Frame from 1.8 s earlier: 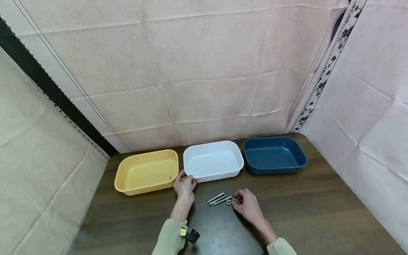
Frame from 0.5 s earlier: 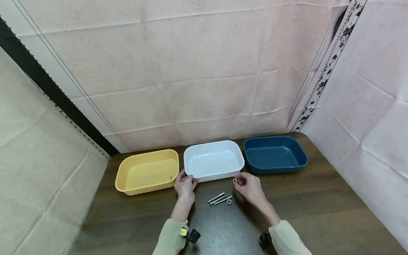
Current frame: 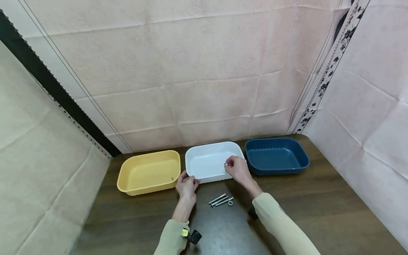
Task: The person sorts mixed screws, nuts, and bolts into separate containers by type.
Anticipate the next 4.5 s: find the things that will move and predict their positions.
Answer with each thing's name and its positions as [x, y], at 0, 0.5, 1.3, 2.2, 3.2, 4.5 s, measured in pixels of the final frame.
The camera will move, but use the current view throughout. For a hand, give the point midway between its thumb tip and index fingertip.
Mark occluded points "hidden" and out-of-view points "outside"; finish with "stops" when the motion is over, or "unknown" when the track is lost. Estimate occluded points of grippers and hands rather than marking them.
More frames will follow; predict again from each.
silver hex nut: [231, 203] [231, 203] [231, 203] [230, 202] [230, 203] [232, 180]
right hand: [225, 165] [221, 166] [235, 188] [229, 203] [227, 204] [230, 181]

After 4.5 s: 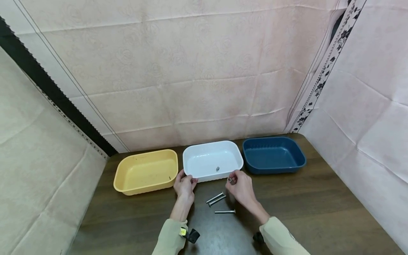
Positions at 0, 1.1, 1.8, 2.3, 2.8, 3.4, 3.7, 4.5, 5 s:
silver hex nut: [229, 179] [222, 163] hidden hidden hidden hidden hidden hidden hidden
long silver bolt: [225, 212] [225, 212] [225, 212] [225, 212] [225, 212] [225, 212] [225, 212] [225, 212] [180, 232]
left hand: [187, 173] [188, 173] [187, 173] [185, 178] [190, 197] [189, 214] [187, 216] [175, 221] [177, 226]
right hand: [228, 181] [221, 162] [246, 158] [270, 158] [302, 161] stops

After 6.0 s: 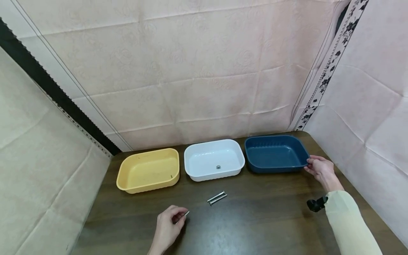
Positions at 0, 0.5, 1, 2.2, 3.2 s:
long silver bolt: [182, 217] [203, 193] [222, 175] [268, 161] [271, 166]
left hand: [185, 215] [205, 191] [224, 174] [269, 160] [271, 160]

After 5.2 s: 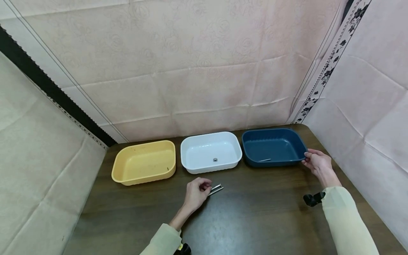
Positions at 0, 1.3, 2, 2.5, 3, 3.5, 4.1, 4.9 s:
long silver bolt: [214, 188] [216, 187] [242, 162] [257, 152] [263, 154] [263, 159] stops
left hand: [210, 186] [214, 188] [239, 163] [254, 153] [260, 154] [261, 153] [256, 166] [249, 189]

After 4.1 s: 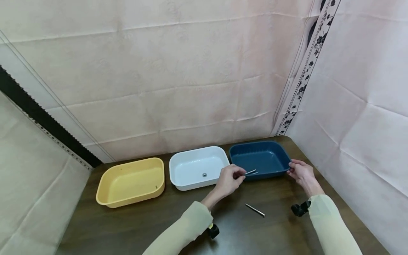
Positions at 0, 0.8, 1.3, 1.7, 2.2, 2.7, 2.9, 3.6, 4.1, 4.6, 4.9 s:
long silver bolt: [255, 210] [255, 210] [255, 210] [231, 222] [225, 221] [223, 216] [224, 215] [240, 179] [247, 163] stops
left hand: [244, 175] [239, 200] [233, 206] [232, 210] [229, 213] [223, 214] [224, 211] [242, 171] [248, 156] stops

